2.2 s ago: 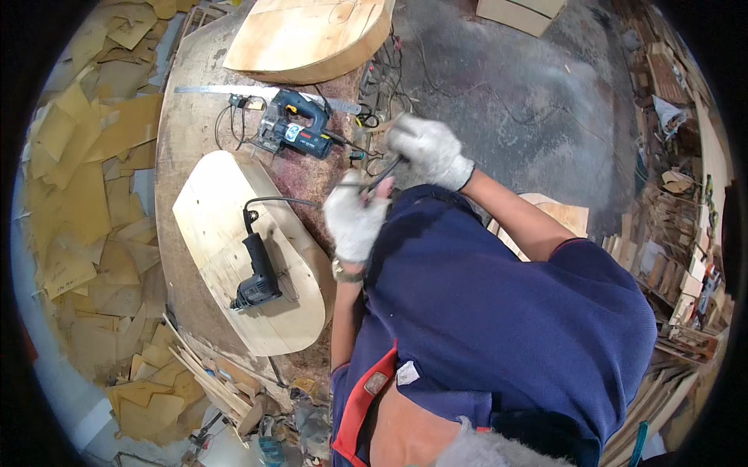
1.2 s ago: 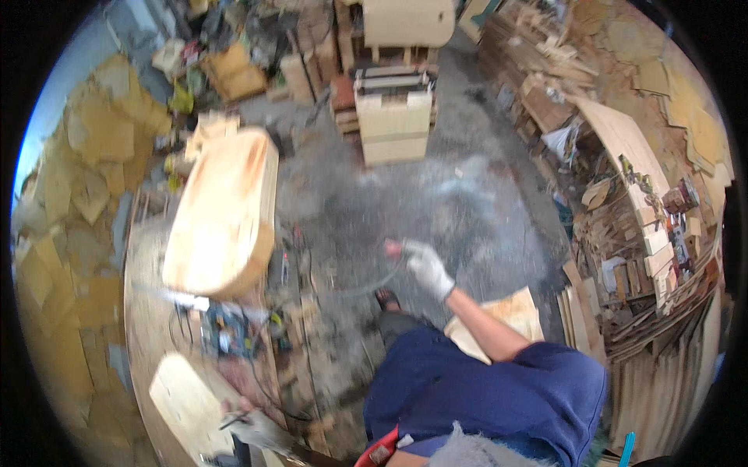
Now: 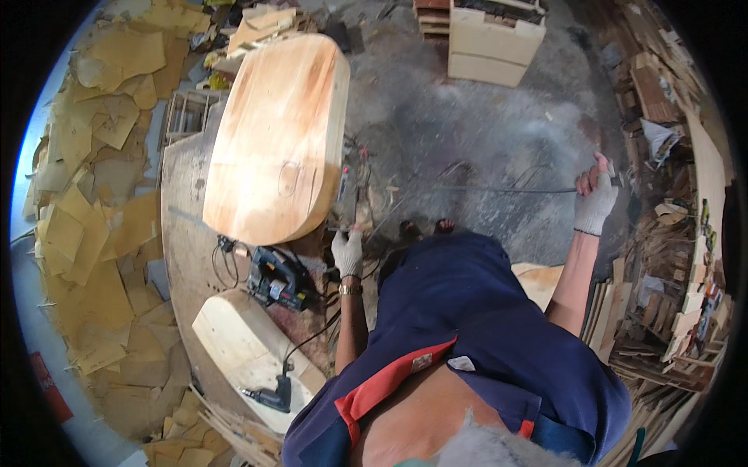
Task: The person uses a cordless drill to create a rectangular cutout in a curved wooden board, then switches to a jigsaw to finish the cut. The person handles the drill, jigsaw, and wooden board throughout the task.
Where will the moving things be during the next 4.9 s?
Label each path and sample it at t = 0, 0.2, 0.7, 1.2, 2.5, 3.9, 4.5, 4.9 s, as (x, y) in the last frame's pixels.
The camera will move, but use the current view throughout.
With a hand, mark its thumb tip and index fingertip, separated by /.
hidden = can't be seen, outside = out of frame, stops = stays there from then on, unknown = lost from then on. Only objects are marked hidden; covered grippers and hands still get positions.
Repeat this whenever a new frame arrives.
T-shaped metal chuck key: (303, 242) (309, 218) (244, 112) (220, 140) (201, 146) hidden hidden hidden
black power cord with plug: (526, 190) (492, 213) (393, 178) (351, 174) (341, 166) hidden hidden hidden
left hand: (356, 224)/(354, 228) (328, 212)/(327, 204) (267, 111)/(247, 105) (245, 127)/(241, 124) (240, 142)/(224, 132) (269, 111)/(263, 111) (434, 213)/(433, 220) (474, 270)/(466, 280)
right hand: (604, 157)/(595, 149) (511, 162)/(507, 149) (396, 172)/(401, 179) (356, 170)/(355, 167) (347, 167)/(345, 159) (442, 241)/(449, 226) (468, 252)/(473, 232) (494, 300)/(503, 286)

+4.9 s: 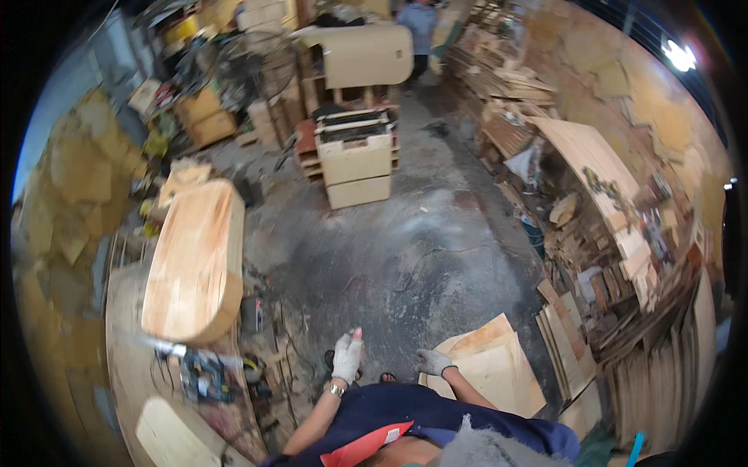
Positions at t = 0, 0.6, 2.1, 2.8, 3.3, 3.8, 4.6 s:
left hand: (358, 329)/(360, 345) (264, 426)/(272, 425) outside outside outside outside outside
right hand: (413, 368)/(418, 355) (351, 389)/(341, 378) outside outside outside outside outside

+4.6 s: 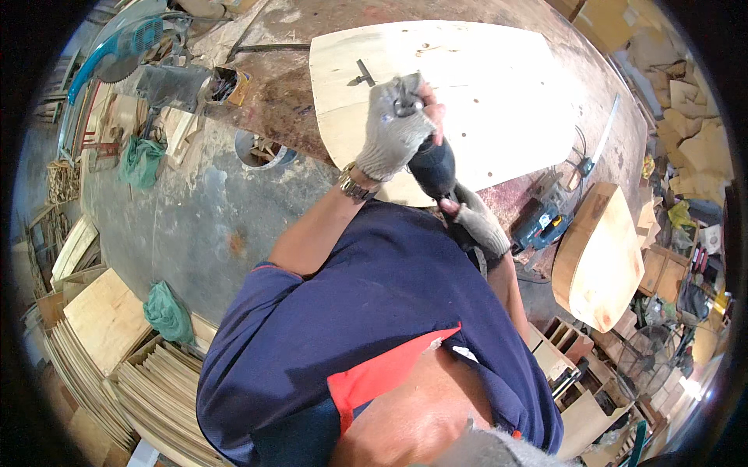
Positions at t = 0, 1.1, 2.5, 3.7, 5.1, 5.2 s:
dark corded electric drill: (430, 161) (386, 158) (374, 132) (374, 142) (398, 134) (396, 138)
T-shaped metal chuck key: (363, 74) (450, 94) (390, 142) (384, 142) hidden hidden
left hand: (443, 109)/(435, 110) (401, 115)/(387, 118) (402, 135)/(388, 104) (407, 141)/(387, 104) (425, 141)/(403, 107) (422, 142)/(401, 107)
right hand: (438, 198)/(438, 195) (464, 87)/(449, 98) (381, 143)/(397, 150) (378, 136)/(393, 133) (419, 105)/(406, 106) (414, 106)/(402, 106)

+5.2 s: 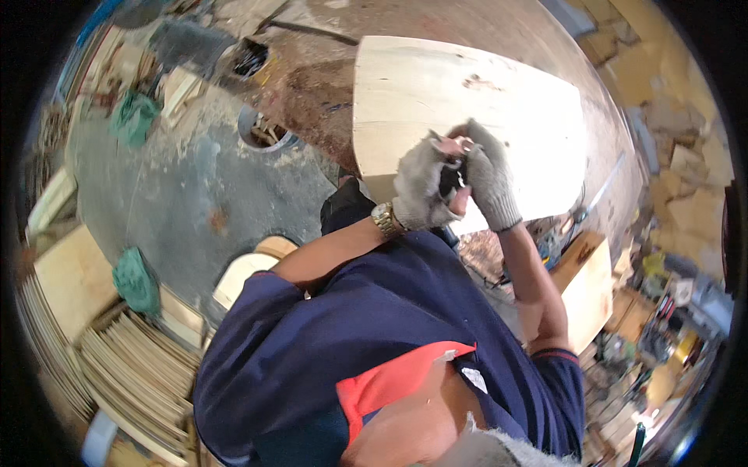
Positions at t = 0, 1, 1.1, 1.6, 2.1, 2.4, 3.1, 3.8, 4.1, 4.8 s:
dark corded electric drill: (451, 179) (434, 177) (437, 182) (426, 177) (437, 187) (433, 183) (433, 186) (442, 190) stops
T-shaped metal chuck key: hidden hidden (439, 192) (418, 212) (443, 198) (440, 186) (440, 180) (470, 182) hidden hidden
left hand: (467, 183)/(458, 145) (431, 178)/(424, 136) (433, 180)/(425, 135) (436, 175)/(415, 128) (449, 166)/(437, 150) (448, 161)/(436, 148) (448, 171)/(443, 146) (462, 169)/(447, 140) (464, 168)/(452, 136) (458, 163)/(449, 137)
right hand: (465, 143)/(451, 138) (492, 134)/(493, 106) (504, 136)/(488, 112) (444, 211)/(431, 198) (467, 206)/(461, 191) (456, 193)/(453, 182) (467, 187)/(462, 175) (513, 112)/(503, 88) (482, 107)/(486, 91) (549, 123)/(523, 80)

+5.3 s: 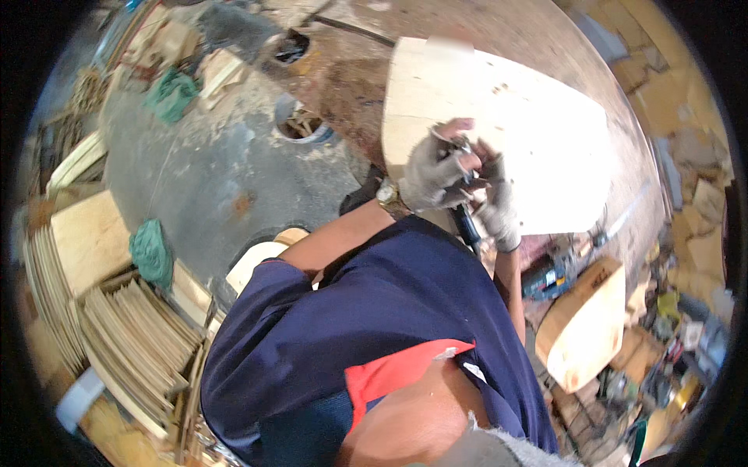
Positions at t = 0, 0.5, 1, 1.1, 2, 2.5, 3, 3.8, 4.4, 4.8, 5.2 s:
dark corded electric drill: (465, 193) (470, 175) (483, 171) (468, 177) (448, 174) (498, 269) (519, 309) (526, 290) (534, 285) (535, 284) (536, 277)
left hand: (475, 170)/(465, 122) (479, 176)/(493, 162) (463, 159)/(456, 133) (366, 72)/(373, 77) (279, 30)/(296, 28) (524, 197)/(528, 220) (513, 239)/(522, 256) (511, 218)/(525, 247) (511, 213)/(528, 241) (511, 214)/(527, 242) (507, 214)/(525, 235)
right hand: (462, 186)/(479, 142) (438, 184)/(458, 154) (458, 182)/(486, 154) (450, 182)/(478, 160) (422, 174)/(462, 155) (526, 254)/(495, 243) (494, 358)/(516, 341) (502, 347)/(527, 344) (515, 353)/(552, 332) (519, 339)/(547, 337) (522, 340)/(556, 318)

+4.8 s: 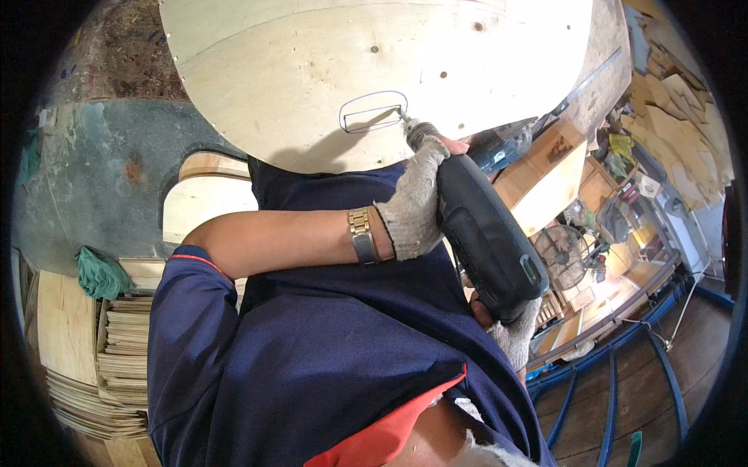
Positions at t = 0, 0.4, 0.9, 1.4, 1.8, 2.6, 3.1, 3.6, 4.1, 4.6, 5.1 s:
dark corded electric drill: (487, 233) (490, 229) (485, 230) (484, 235) (480, 234) (478, 232) (475, 232) (478, 226) (477, 226) (484, 216) (480, 210)
left hand: (450, 139)/(476, 168) (444, 134)/(472, 160) (441, 132)/(474, 162) (458, 142)/(476, 173) (461, 144)/(474, 169) (452, 140)/(475, 172) (439, 136)/(479, 178) (435, 130)/(484, 176) (431, 131)/(480, 172) (446, 129)/(477, 158) (408, 96)/(449, 127)
right hand: (471, 304)/(502, 271) (475, 304)/(512, 266) (480, 308)/(519, 259) (477, 315)/(521, 255) (472, 321)/(524, 261) (472, 313)/(515, 239) (472, 319)/(515, 248) (478, 306)/(517, 227) (483, 304)/(512, 232) (496, 300)/(521, 219) (500, 305)/(519, 238)

